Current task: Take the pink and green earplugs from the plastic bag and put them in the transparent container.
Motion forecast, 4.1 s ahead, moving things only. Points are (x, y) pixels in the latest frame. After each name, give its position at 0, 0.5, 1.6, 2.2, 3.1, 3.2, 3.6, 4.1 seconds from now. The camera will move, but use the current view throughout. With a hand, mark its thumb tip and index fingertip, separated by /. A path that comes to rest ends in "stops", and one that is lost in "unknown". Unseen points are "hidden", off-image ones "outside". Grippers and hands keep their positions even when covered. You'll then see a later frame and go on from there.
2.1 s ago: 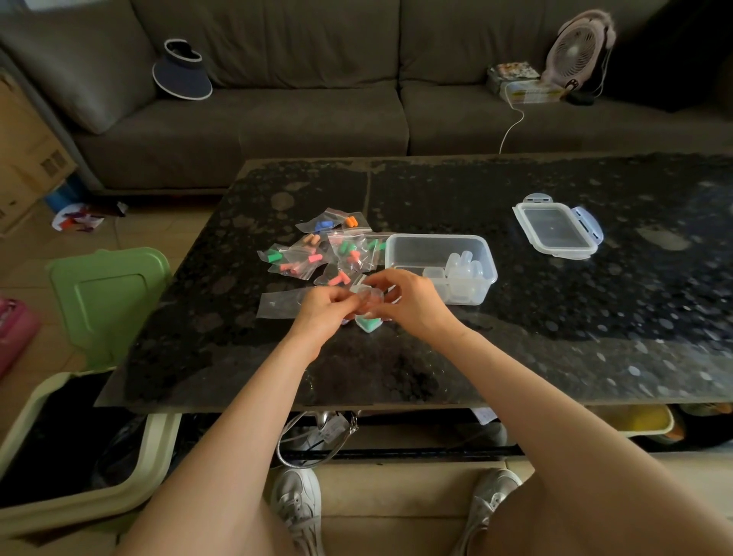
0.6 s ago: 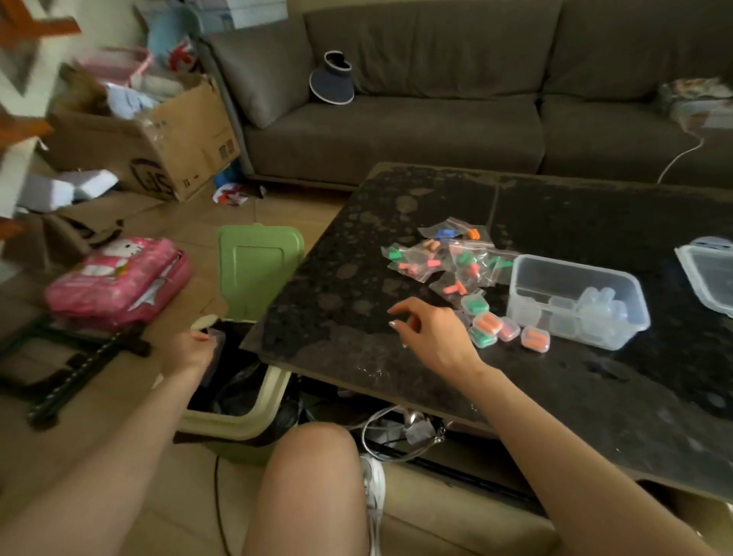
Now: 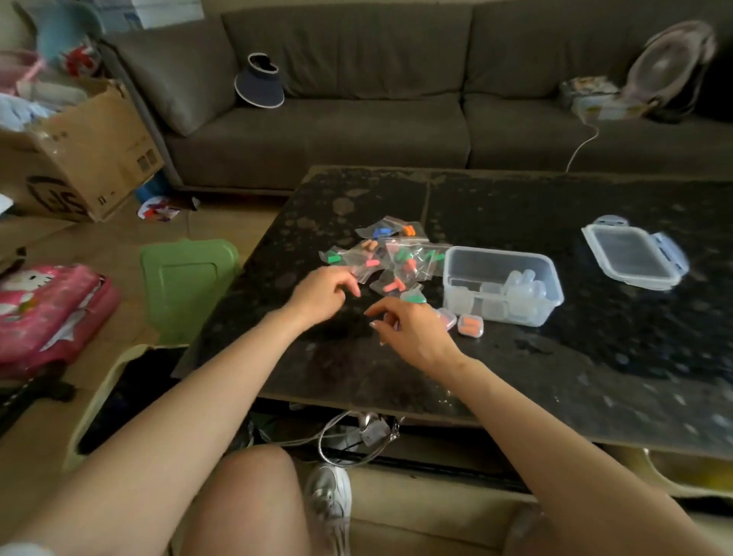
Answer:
small clear zip bag: (393, 284) (395, 278) (421, 335) (424, 348) (421, 353) (418, 353) (412, 347) (418, 306)
pair of pink earplugs: (394, 285) (391, 275) (422, 334) (429, 348) (423, 351) (419, 350) (414, 349) hidden
left hand: (339, 285)/(360, 288) (370, 293)/(389, 267) (417, 296)/(422, 311) (420, 335)/(421, 336) (419, 335)/(406, 333) (410, 327)/(399, 330) (406, 313)/(406, 321) (427, 310)/(426, 310)
right hand: (373, 323)/(368, 312) (417, 308)/(410, 302) (434, 307)/(431, 305) (422, 319)/(422, 324) (415, 329)/(413, 331) (415, 331)/(414, 333) (415, 333)/(421, 330) (419, 313)/(419, 312)

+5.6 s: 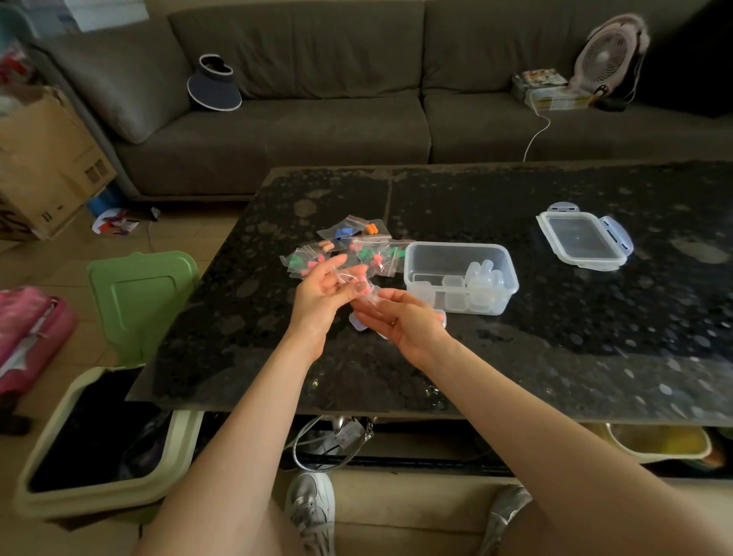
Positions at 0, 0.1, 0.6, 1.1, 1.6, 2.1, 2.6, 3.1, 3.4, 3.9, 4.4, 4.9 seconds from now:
small clear zip bag: (359, 284) (360, 284) (359, 287) (362, 286) (358, 285) (352, 283) (325, 309) (306, 314) stops
pair of pink earplugs: (363, 287) (364, 287) (366, 291) (369, 287) (367, 285) (373, 292) (377, 299) (378, 290) (379, 283) (370, 271) (379, 278) (375, 284)
small clear earplug case: hidden hidden hidden hidden hidden hidden hidden hidden (421, 294) (421, 294) (421, 257) (404, 287)
left hand: (369, 283)/(347, 259) (369, 283)/(348, 262) (378, 282)/(352, 275) (371, 283)/(356, 275) (361, 283)/(358, 279) (355, 276)/(351, 272) (336, 305)/(315, 301) (379, 303)/(389, 281) (387, 286)/(384, 280) (377, 272)/(380, 268) (374, 278)/(393, 278) (413, 294)/(407, 276)
right hand: (369, 301)/(370, 294) (369, 299)/(366, 294) (366, 302)/(365, 296) (367, 299)/(375, 302) (367, 291)/(372, 298) (370, 295)/(385, 300) (378, 301)/(391, 290) (379, 291)/(389, 287) (405, 268)/(404, 271) (416, 277)/(418, 266) (418, 257)/(417, 248) (408, 291)/(404, 289)

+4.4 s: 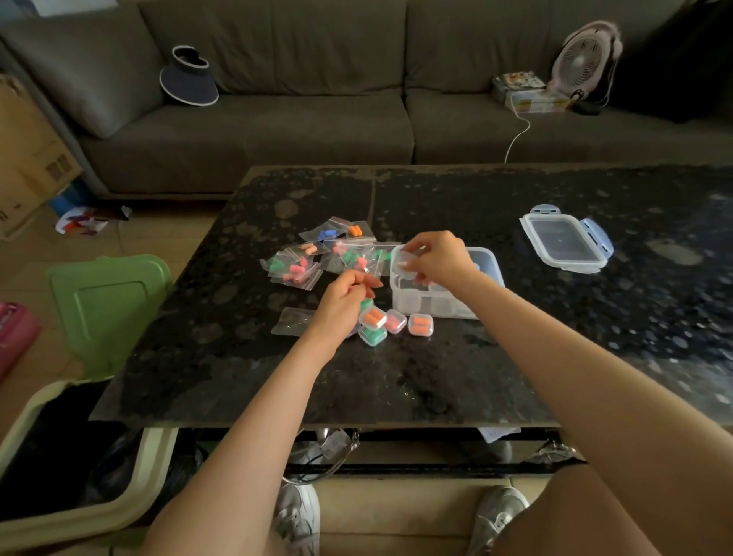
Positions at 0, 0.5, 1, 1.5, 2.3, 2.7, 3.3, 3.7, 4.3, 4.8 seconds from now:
pair of pink earplugs: (364, 283) (361, 292) (363, 298) (365, 303) (359, 302) (350, 294) (360, 288) (367, 303) stops
small clear earplug case: (408, 261) (391, 294) (381, 301) (376, 301) (367, 298) (368, 289) (380, 296) (382, 294) (369, 299) (371, 296)
left hand: (359, 283)/(379, 284) (400, 301)/(394, 282) (387, 306)/(378, 288) (373, 305)/(375, 289) (372, 292)/(376, 293) (363, 291)/(366, 286) (355, 283)/(360, 277) (364, 302)/(363, 295) (355, 279)/(352, 275) (358, 274)/(368, 296)
right hand: (404, 261)/(403, 252) (395, 297)/(391, 296) (375, 294)/(377, 298) (373, 295)/(371, 298) (365, 313)/(375, 283) (361, 295)/(383, 273) (374, 298)/(384, 279) (368, 307)/(381, 278) (367, 309)/(378, 280) (369, 302)/(374, 270)

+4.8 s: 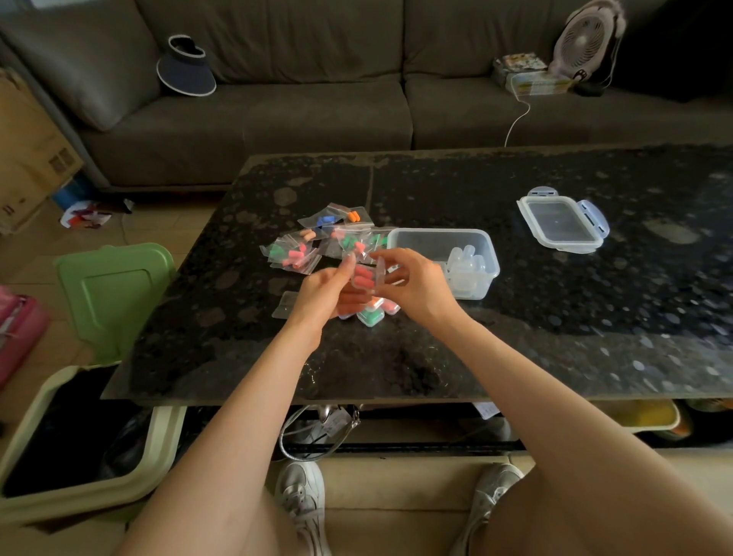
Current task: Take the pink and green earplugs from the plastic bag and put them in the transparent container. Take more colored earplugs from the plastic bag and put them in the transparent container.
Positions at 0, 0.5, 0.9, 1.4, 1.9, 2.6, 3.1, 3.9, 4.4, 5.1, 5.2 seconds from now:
small clear zip bag: (285, 305) (285, 305) (285, 305) (309, 300) (157, 288) hidden hidden hidden hidden hidden hidden
pair of pink earplugs: (363, 279) (364, 282) (364, 281) (338, 298) (332, 292) (324, 283) stops
small clear earplug case: (366, 276) (364, 282) (364, 281) (338, 298) (332, 292) (324, 283) stops
small clear empty case: hidden hidden hidden (400, 277) (400, 277) (400, 277) (400, 277) (377, 254) (369, 272) stops
left hand: (354, 256)/(364, 277) (368, 280)/(363, 284) (327, 281)/(310, 277) (314, 307)/(303, 298) (162, 275)/(157, 277) (125, 327)/(132, 328) (353, 260)/(352, 260) (370, 265)/(366, 257) (378, 277)/(366, 258) (375, 287)/(369, 267) (375, 286)/(369, 266)
right hand: (365, 283)/(370, 252) (367, 290)/(364, 265) (362, 280)/(371, 267) (340, 304)/(342, 282) (299, 299)/(293, 292) (264, 331)/(254, 329) (411, 241)/(400, 235) (380, 243)/(383, 236) (370, 258)/(365, 270) (361, 273)/(371, 272) (360, 274)/(371, 274)

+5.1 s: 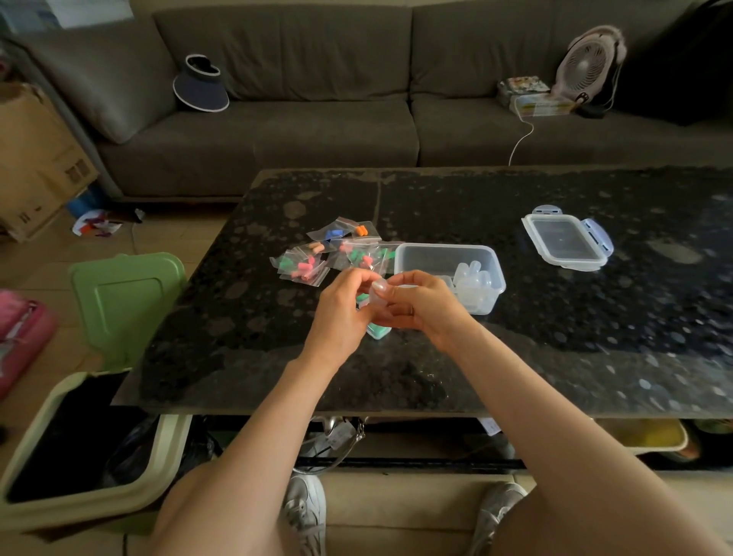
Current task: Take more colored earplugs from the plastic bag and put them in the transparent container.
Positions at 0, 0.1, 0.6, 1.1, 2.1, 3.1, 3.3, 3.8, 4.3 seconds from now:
small clear empty case: (379, 290) (379, 291) (396, 300) (367, 339) (374, 334) stops
clear zip bag with pink earplugs: (302, 268) (302, 268) (302, 268) (305, 268) (332, 283) (361, 306) (366, 306) (360, 329) (347, 330)
clear zip bag with green earplugs: (285, 264) (285, 264) (285, 264) (285, 264) (318, 314) stops
left hand: (384, 300)/(378, 280) (384, 299)/(379, 279) (351, 290)/(346, 271) (299, 292)/(307, 268) (319, 268)/(314, 272) (387, 321)/(367, 288) (362, 293)/(359, 285) (358, 296)/(356, 295) (362, 301)/(347, 306)
right hand: (371, 286)/(380, 286) (370, 287)/(380, 287) (379, 303)/(393, 288) (365, 353)/(349, 326) (360, 306)/(362, 277) (366, 293)/(368, 307) (370, 288)/(370, 298) (372, 299)/(370, 295) (358, 312)/(365, 297)

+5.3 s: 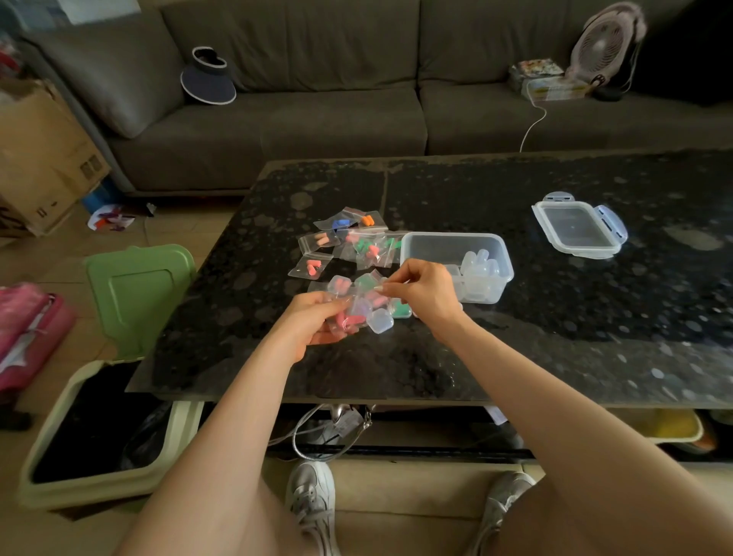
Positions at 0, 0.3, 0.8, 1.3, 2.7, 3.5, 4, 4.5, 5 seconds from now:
clear zip bag with pink earplugs: (354, 308) (355, 293) (345, 295) (344, 296) (346, 296) (346, 302) (342, 301) (336, 300) (342, 307)
left hand: (355, 299)/(352, 304) (339, 293)/(335, 293) (323, 282)/(315, 293) (321, 274)/(318, 290) (339, 290)/(339, 296) (343, 301)/(336, 292) (341, 297)/(331, 304) (337, 302)/(327, 295) (346, 301)/(330, 309)
right hand: (378, 286)/(387, 288) (385, 287)/(383, 295) (376, 296)/(371, 304) (372, 299)/(370, 307) (368, 309)/(364, 309) (365, 309)/(362, 310) (363, 311)/(359, 315) stops

